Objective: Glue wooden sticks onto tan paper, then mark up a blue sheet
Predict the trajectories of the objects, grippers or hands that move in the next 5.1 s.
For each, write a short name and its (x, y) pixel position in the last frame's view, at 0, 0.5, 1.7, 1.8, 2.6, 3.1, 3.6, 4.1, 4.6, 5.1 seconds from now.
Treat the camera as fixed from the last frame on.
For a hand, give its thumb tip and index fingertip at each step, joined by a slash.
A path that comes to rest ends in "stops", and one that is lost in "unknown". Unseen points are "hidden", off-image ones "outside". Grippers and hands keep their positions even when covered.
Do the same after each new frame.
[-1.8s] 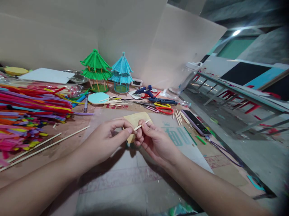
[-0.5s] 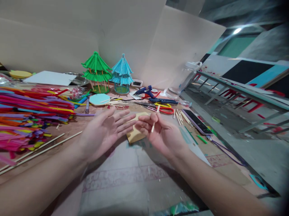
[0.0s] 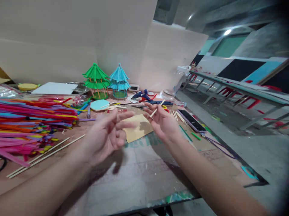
short wooden stick: (156, 109) (142, 124) (142, 125) (142, 125) (142, 125) (143, 124) (146, 120) (134, 137) (132, 138) (133, 136)
left hand: (127, 111)/(135, 119) (136, 132)/(136, 135) (136, 132)/(139, 141) (137, 132)/(139, 142) (135, 134)/(138, 142) (137, 137)/(138, 140) (126, 134)/(126, 129) (125, 140)/(124, 132) (127, 143)/(125, 139) (126, 143)/(127, 137)
right hand: (154, 106)/(153, 113) (142, 120)/(141, 125) (141, 122)/(140, 128) (141, 122)/(139, 127) (141, 122)/(139, 128) (142, 121)/(140, 127) (139, 122)/(140, 123) (128, 140)/(131, 143) (126, 142)/(128, 147) (129, 141)/(129, 144)

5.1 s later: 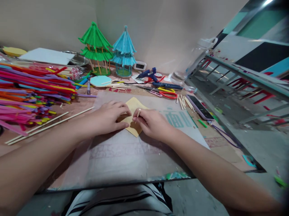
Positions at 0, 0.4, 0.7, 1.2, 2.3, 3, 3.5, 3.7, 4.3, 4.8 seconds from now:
short wooden stick: (138, 116) (134, 122) (135, 120) (134, 121) (136, 117) (140, 115) (142, 111) (137, 116) (139, 115) (135, 117)
right hand: (133, 120)/(132, 123) (131, 124)/(132, 127) (132, 124)/(133, 127) (132, 124)/(132, 127) (134, 121)/(134, 123) (136, 118)/(136, 121) (137, 116)/(136, 119) (134, 119)/(134, 121) stops

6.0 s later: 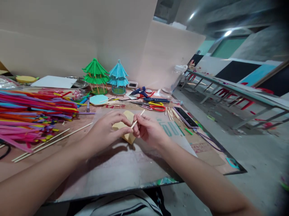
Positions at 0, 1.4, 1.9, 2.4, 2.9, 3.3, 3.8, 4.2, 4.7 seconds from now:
short wooden stick: (138, 119) (138, 118) (139, 120) (139, 119) (141, 119) (139, 118) (133, 125) (130, 129) (127, 103)
left hand: (131, 127)/(130, 128) (131, 126)/(130, 130) (132, 129)/(131, 133) (133, 130)/(133, 134) (135, 134)/(135, 136) (125, 124)/(128, 124) (123, 133)/(123, 124) (122, 133)/(124, 124) (121, 131)/(122, 120)
right hand: (136, 113)/(135, 121) (136, 114)/(135, 120) (137, 117)/(135, 120) (138, 115)/(136, 121) (139, 114)/(137, 124) (134, 117)/(135, 123) (131, 128)/(129, 131) (130, 129)/(130, 132) (130, 107)/(128, 108)

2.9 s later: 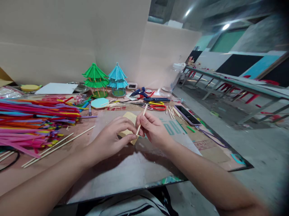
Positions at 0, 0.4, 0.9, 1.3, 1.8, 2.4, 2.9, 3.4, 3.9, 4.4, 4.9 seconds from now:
short wooden stick: (142, 120) (140, 119) (135, 126) (132, 130) (128, 104) hidden hidden hidden hidden hidden hidden
small tan paper piece: (129, 127) (129, 127) (129, 127) (129, 127) (127, 127) (43, 71) (72, 85) stops
left hand: (137, 135)/(137, 137) (127, 125)/(129, 126) (125, 135)/(125, 126) (124, 134)/(126, 126) (123, 133)/(124, 122) (49, 67)/(47, 67) unknown
right hand: (140, 116)/(138, 125) (135, 118)/(136, 124) (133, 130)/(131, 132) (132, 130)/(132, 133) (131, 108)/(129, 110) (122, 107)/(119, 106) (121, 107)/(120, 107) (117, 106)/(118, 107) (123, 104)/(120, 105) (124, 107)/(122, 108) (124, 105)/(122, 107)

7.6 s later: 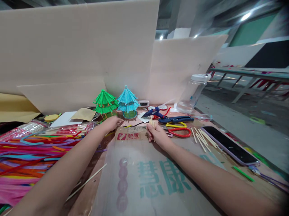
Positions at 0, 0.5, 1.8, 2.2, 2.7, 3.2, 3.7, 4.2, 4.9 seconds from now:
bunch of short wooden sticks: (152, 124) (151, 123) (127, 121) (118, 118) (116, 117) (117, 115) hidden hidden hidden
light blue octagonal sheet: (102, 131) (102, 131) (102, 131) (102, 131) (102, 131) (102, 131) (111, 124) (116, 119) (114, 123)
right hand: (146, 123)/(147, 128) (145, 124)/(147, 128) (126, 124)/(126, 130) (113, 121)/(115, 119) (109, 118)/(111, 115) (114, 120)/(116, 116) (122, 127)/(120, 123) (124, 123)/(124, 125) (117, 125)/(119, 124)

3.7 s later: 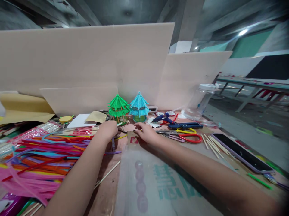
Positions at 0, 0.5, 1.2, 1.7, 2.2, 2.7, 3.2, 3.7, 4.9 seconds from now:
light blue octagonal sheet: (126, 128) (135, 123) (130, 126) (132, 124) (120, 128) (120, 131) stops
left hand: (119, 130)/(117, 126) (128, 133)/(127, 129) (121, 131)/(119, 127) (125, 124)/(123, 121) (120, 124)/(117, 122) (148, 150)/(146, 137) outside/(183, 201) outside outside
right hand: (134, 130)/(133, 127) (136, 127)/(136, 129) (130, 128)/(130, 128) (139, 124)/(142, 128) (141, 129)/(137, 128) (163, 150)/(157, 142) (165, 143)/(159, 141) (191, 160)/(184, 155) (193, 162)/(186, 158)

